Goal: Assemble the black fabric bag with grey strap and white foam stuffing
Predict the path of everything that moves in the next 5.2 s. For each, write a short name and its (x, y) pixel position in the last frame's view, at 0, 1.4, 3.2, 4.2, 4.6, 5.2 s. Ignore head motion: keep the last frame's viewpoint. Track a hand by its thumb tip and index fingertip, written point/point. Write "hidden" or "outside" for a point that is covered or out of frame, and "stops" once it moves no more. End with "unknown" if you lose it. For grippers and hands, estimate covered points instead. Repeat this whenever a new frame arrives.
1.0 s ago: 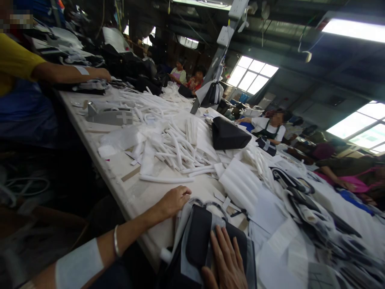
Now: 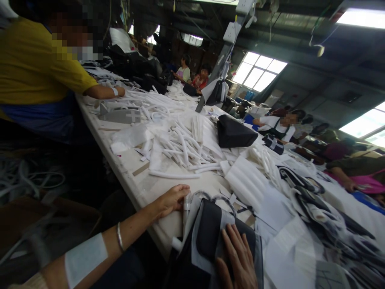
black fabric bag with grey strap: (218, 249) (218, 258) (221, 271) (219, 260) (216, 265) (229, 250)
left hand: (194, 191)/(192, 189) (199, 202)/(192, 203) (209, 221)/(203, 204) (192, 233)/(193, 212) (192, 227)/(193, 221) (201, 240)/(207, 215)
right hand: (221, 256)/(225, 233) (266, 270)/(262, 265) unknown

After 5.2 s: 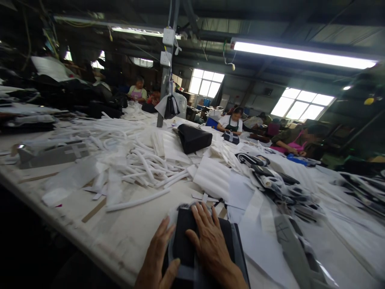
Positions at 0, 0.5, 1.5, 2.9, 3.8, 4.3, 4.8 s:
black fabric bag with grey strap: (202, 253) (204, 235) (202, 254) (228, 252) (203, 266) stops
small black tag with loop strap: (220, 201) (220, 201) (220, 201) hidden (227, 211) (233, 229) (204, 253)
left hand: (175, 259)/(176, 228) (181, 212)/(186, 210) (194, 194)/(194, 194) (231, 205)/(228, 201) (207, 217)/(200, 220) (204, 202)/(202, 204) (199, 197)/(202, 198)
right hand: (188, 229)/(191, 207) (187, 231)/(192, 208) (189, 229)/(192, 210) (189, 227)/(194, 205) (218, 213)/(212, 210) (211, 217)/(210, 214) (210, 218)/(209, 218)

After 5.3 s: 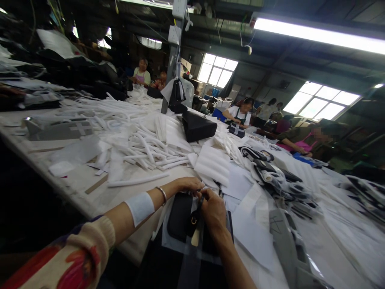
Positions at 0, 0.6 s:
small black tag with loop strap: (194, 218) (203, 191)
left hand: (205, 189)/(200, 196) (202, 178)/(205, 175)

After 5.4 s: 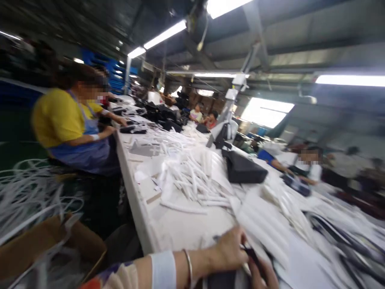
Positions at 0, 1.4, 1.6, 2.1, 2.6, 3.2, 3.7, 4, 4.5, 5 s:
black fabric bag with grey strap: (223, 279) outside outside outside outside outside outside stops
small black tag with loop strap: (251, 254) (251, 253) (252, 256) (249, 257) (250, 253) (247, 264) (246, 265) (249, 264) (248, 264) (243, 255)
left hand: (253, 259)/(250, 246) (248, 253)/(250, 251) (248, 256)/(249, 248) (244, 261)/(251, 252) (243, 254)/(246, 244) (241, 252)/(243, 256) (238, 249)/(239, 251) (238, 248)/(240, 250) (237, 245)/(238, 249) (234, 247)/(239, 252)

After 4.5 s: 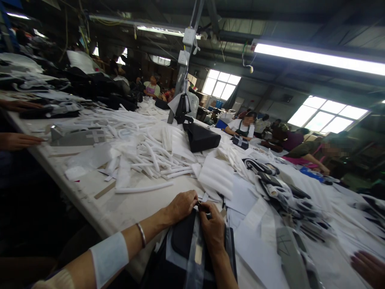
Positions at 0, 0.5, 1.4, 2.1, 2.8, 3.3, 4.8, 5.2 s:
small black tag with loop strap: (203, 210) (200, 205) (200, 205) (205, 207) (204, 207) (203, 207) (215, 193) (215, 192)
left hand: (195, 200)/(197, 202) (194, 202)/(197, 204) (194, 202)/(196, 201) (200, 204)/(204, 207) (201, 206)/(200, 206) (201, 204)/(203, 208) (194, 202)/(195, 200) (193, 204)/(201, 201)
right hand: (203, 209)/(200, 206) (202, 204)/(199, 202) (200, 208)/(198, 202) (210, 207)/(206, 205) (204, 212)/(198, 208) (208, 211)/(204, 205) (216, 189)/(218, 192) (213, 192)/(215, 193)

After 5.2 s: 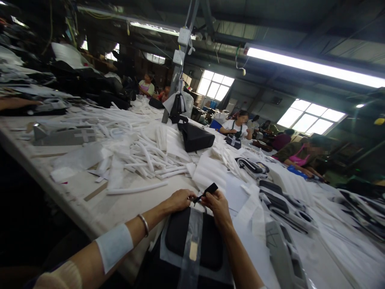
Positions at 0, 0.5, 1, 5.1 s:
black fabric bag with grey strap: (192, 254) (193, 254) (192, 252) (185, 258)
small black tag with loop strap: (209, 190) (216, 190) (217, 193) (194, 214)
left hand: (188, 203)/(196, 200) (207, 202)/(205, 203) (205, 201)/(200, 197) unknown

